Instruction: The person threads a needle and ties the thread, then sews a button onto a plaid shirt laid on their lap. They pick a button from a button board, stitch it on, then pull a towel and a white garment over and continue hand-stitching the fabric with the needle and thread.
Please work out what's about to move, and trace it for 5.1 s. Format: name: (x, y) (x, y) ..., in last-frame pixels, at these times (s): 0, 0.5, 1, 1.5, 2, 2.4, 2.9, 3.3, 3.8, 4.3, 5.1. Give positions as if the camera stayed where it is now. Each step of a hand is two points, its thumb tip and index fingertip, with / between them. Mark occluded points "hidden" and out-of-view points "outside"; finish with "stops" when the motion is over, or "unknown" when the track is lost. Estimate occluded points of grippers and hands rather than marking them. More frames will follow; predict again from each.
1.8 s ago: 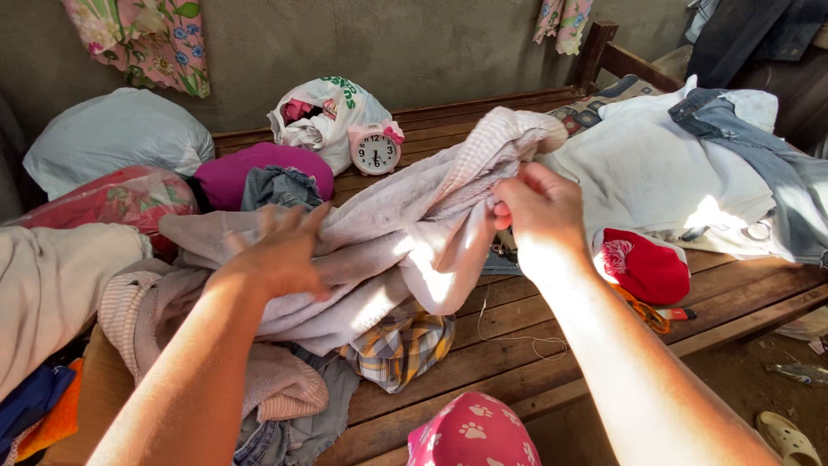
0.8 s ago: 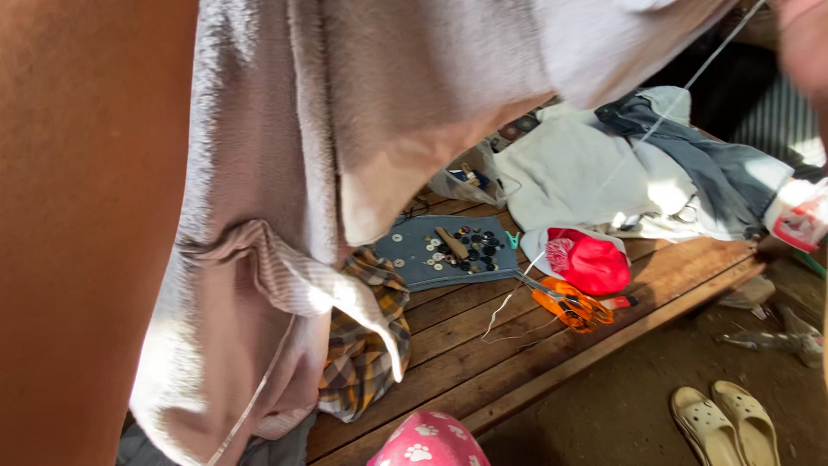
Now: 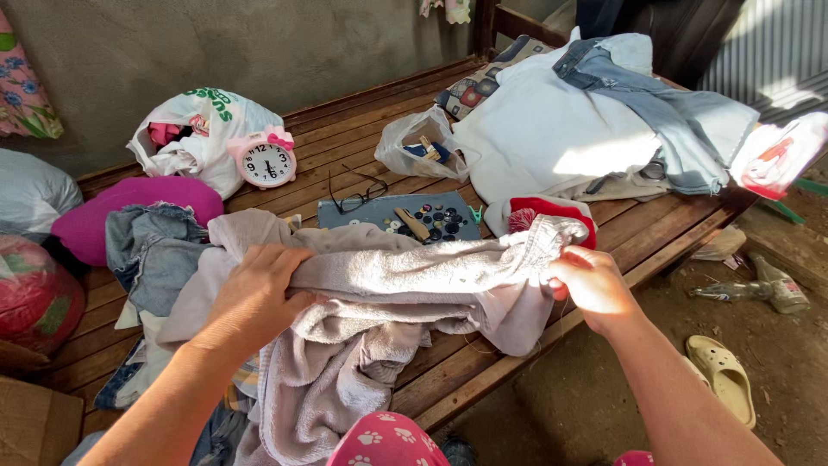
pale pink fleece garment: (362, 304) (357, 307) (364, 304) (352, 314) (336, 301) (334, 300) (331, 282) (384, 299) (377, 294) (343, 295) (334, 297)
left hand: (320, 302)/(306, 254) (318, 282)/(309, 280) (314, 259)/(315, 260) (317, 260)/(310, 262) (473, 323)/(469, 316) (444, 338)/(470, 322) (451, 238)/(450, 236) (418, 234)/(416, 222) (365, 273)/(352, 235) (470, 226)/(482, 226) (478, 238)/(482, 237)
right hand: (548, 267)/(545, 273) (548, 276)/(553, 279) (485, 299)/(472, 279) (530, 299)/(534, 306) (518, 278)/(529, 283) (504, 270)/(528, 282) (483, 281)/(490, 289) (593, 225)/(596, 211) (595, 232)/(596, 214) (569, 259)/(569, 246) (512, 249)/(510, 236)

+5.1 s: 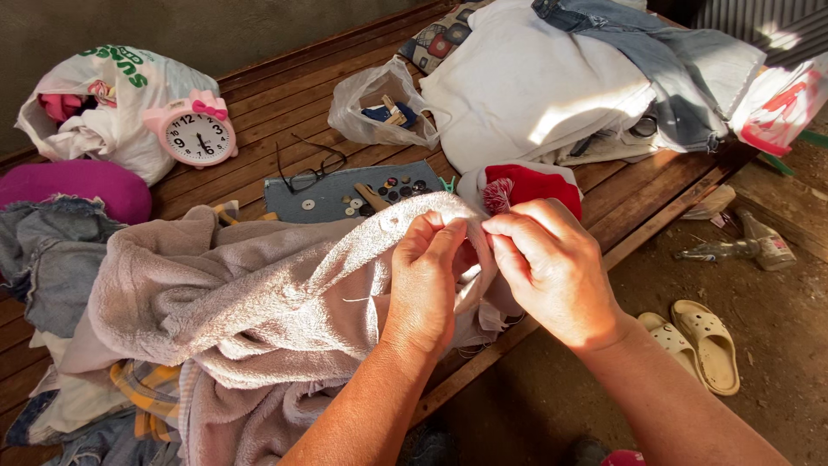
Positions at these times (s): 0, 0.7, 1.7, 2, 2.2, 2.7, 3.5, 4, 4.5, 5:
sewing needle with white thread: hidden (541, 262) (538, 224) (539, 223) (541, 218) (546, 213) (553, 206) (561, 237) (568, 263) (551, 199)
left hand: (457, 221)/(462, 219) (489, 243)/(478, 221) (518, 244)/(496, 218) (496, 251)/(475, 226) (498, 241)/(478, 222) (503, 250)/(480, 220) (500, 241)/(475, 221) (515, 247)/(492, 226) (493, 240)/(467, 219) (510, 239)/(488, 224)
right hand: (497, 236)/(495, 221) (517, 240)/(523, 235) (536, 262)/(529, 256) (532, 259)/(528, 253) (525, 256)/(531, 249) (555, 240)/(543, 238) (530, 245)/(535, 237) (553, 244)/(560, 245) (569, 223)/(572, 214) (534, 237)/(539, 230)

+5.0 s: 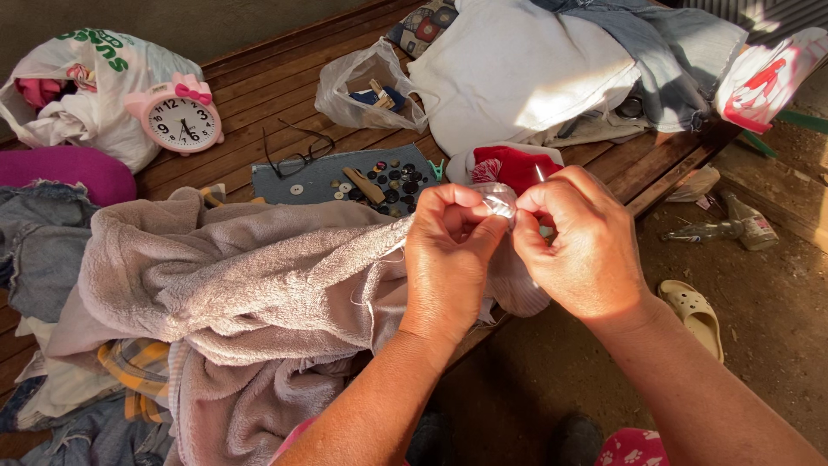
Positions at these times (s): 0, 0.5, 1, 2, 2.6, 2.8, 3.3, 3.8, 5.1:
sewing needle with white thread: (540, 173) (561, 207) (578, 236) hidden hidden (577, 152) (608, 144) (570, 148) (495, 175)
left hand: (500, 216)/(477, 201) (516, 215)/(491, 201) (489, 205)/(468, 194) (484, 210)/(459, 188) (450, 190)/(441, 180) (458, 185)/(457, 187) (457, 236)/(462, 228) (451, 222)/(458, 211) (448, 244)/(428, 155)
right hand: (524, 212)/(528, 204) (546, 207)/(544, 206) (585, 176)/(583, 176) (563, 179)/(548, 185) (555, 193)/(548, 194) (567, 190)/(568, 185) (592, 178)/(594, 172) (537, 189)/(543, 180) (519, 190)/(526, 186)

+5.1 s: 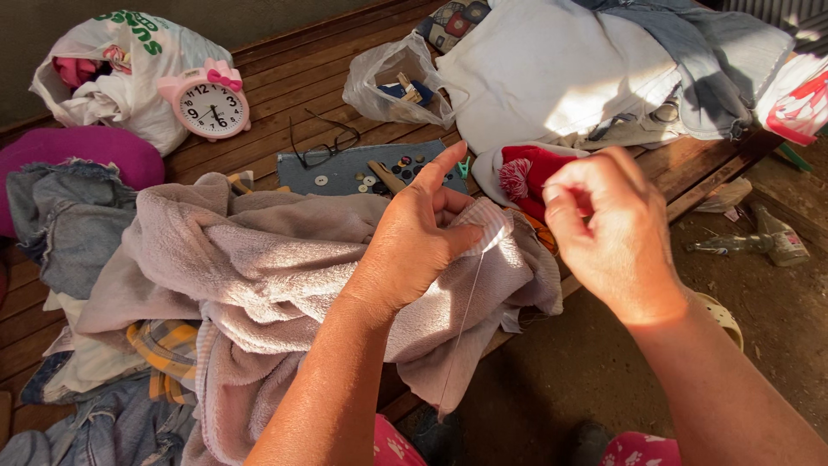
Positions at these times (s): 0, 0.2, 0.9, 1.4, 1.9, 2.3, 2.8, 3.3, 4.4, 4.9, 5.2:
pale pink fleece garment: (300, 285) (298, 285) (297, 285) (293, 282) (295, 279) (295, 288) (286, 280) (243, 296) (230, 307) (250, 295) (269, 281)
sewing needle with white thread: (527, 172) (515, 176) (561, 241) hidden hidden hidden hidden hidden hidden hidden hidden
pale pink button: hidden hidden hidden hidden hidden hidden hidden (327, 214) (324, 221) (385, 180) (429, 179)
left hand: (474, 240)/(458, 150) (479, 234)/(455, 138) (471, 232)/(447, 124) (431, 254)/(445, 171) (383, 304)/(387, 284) (443, 233)/(461, 273) (370, 219)/(354, 227) (313, 307)/(317, 310) (376, 306)/(371, 278) (390, 284)/(392, 250) (471, 246)/(460, 207)
right hand: (549, 189)/(558, 185) (505, 223)/(507, 213) (576, 188)/(577, 190) (564, 199)/(560, 194) (483, 247)/(510, 254) (504, 255)/(500, 249) (523, 207)/(515, 210) (415, 216)/(402, 212) (323, 226)/(332, 221) (388, 184)/(394, 186) (519, 182)/(511, 187)

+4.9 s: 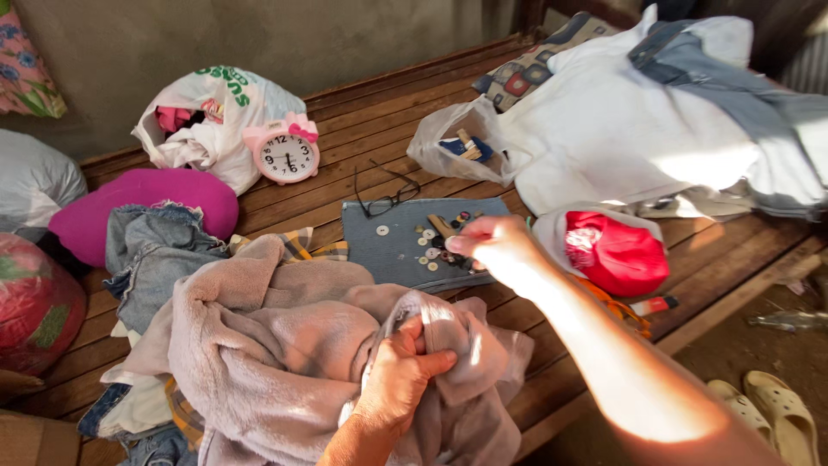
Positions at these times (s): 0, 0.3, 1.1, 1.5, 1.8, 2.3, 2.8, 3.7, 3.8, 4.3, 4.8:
pale pink fleece garment: (310, 356) (347, 361) (372, 368) (368, 368) (359, 360) (359, 374) (363, 381) (351, 373) stops
pale pink button: (452, 243) (503, 250) (720, 280) (747, 281) (711, 272) (640, 304) (633, 316) (623, 315) (621, 315) (618, 313) (615, 312)
left hand: (454, 357)/(455, 316) (559, 340)/(546, 293) (529, 311)/(538, 314) (556, 295)/(560, 297) (556, 295)/(567, 295) (572, 301)/(589, 305) (578, 298)/(595, 302) (580, 310)/(585, 311) (577, 309)/(584, 313) (569, 302)/(579, 304) (559, 296)/(574, 306)
right hand: (451, 244)/(455, 245) (608, 269)/(596, 271) (723, 271)/(713, 287) (749, 273)/(745, 285) (721, 270)/(710, 268) (648, 301)/(636, 295) (620, 302)/(624, 293) (613, 313)/(599, 311) (613, 313)/(597, 311) (607, 311)/(596, 307) (635, 312)/(620, 304)

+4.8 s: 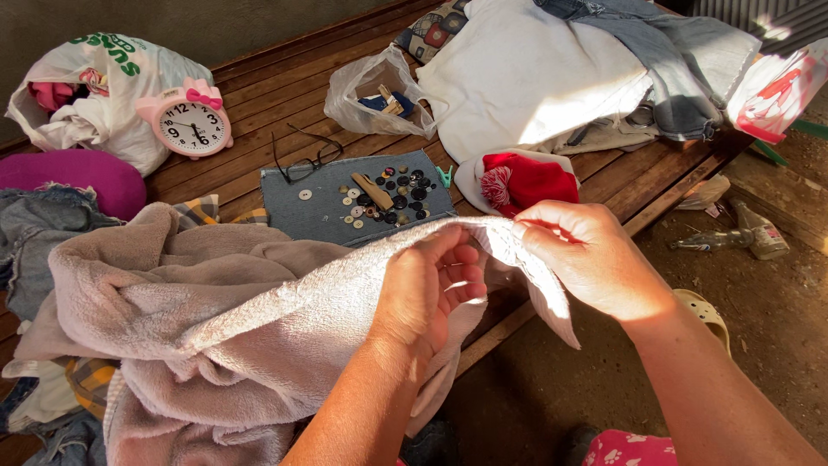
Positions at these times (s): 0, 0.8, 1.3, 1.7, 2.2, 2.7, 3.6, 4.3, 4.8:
sewing needle with white thread: hidden hidden hidden hidden hidden hidden (468, 264) (462, 249) (492, 230)
pale pink button: (494, 233) (486, 231) (525, 210) (517, 214) (496, 225) (467, 227) (463, 215) stops
left hand: (452, 228)/(468, 237) (474, 227)/(477, 237) (461, 222)/(460, 227) (457, 234)/(450, 238) (473, 227)/(471, 234) (460, 223)/(438, 231) (451, 211)/(429, 227) (453, 213)/(429, 227) (446, 215)/(447, 220)
right hand: (524, 235)/(515, 231) (492, 244)/(493, 230) (539, 210)/(523, 204) (536, 213)/(524, 210) (507, 223)/(503, 224) (518, 257)/(506, 250) (480, 276)/(471, 271) (464, 253)/(461, 257) (471, 242)/(468, 238)

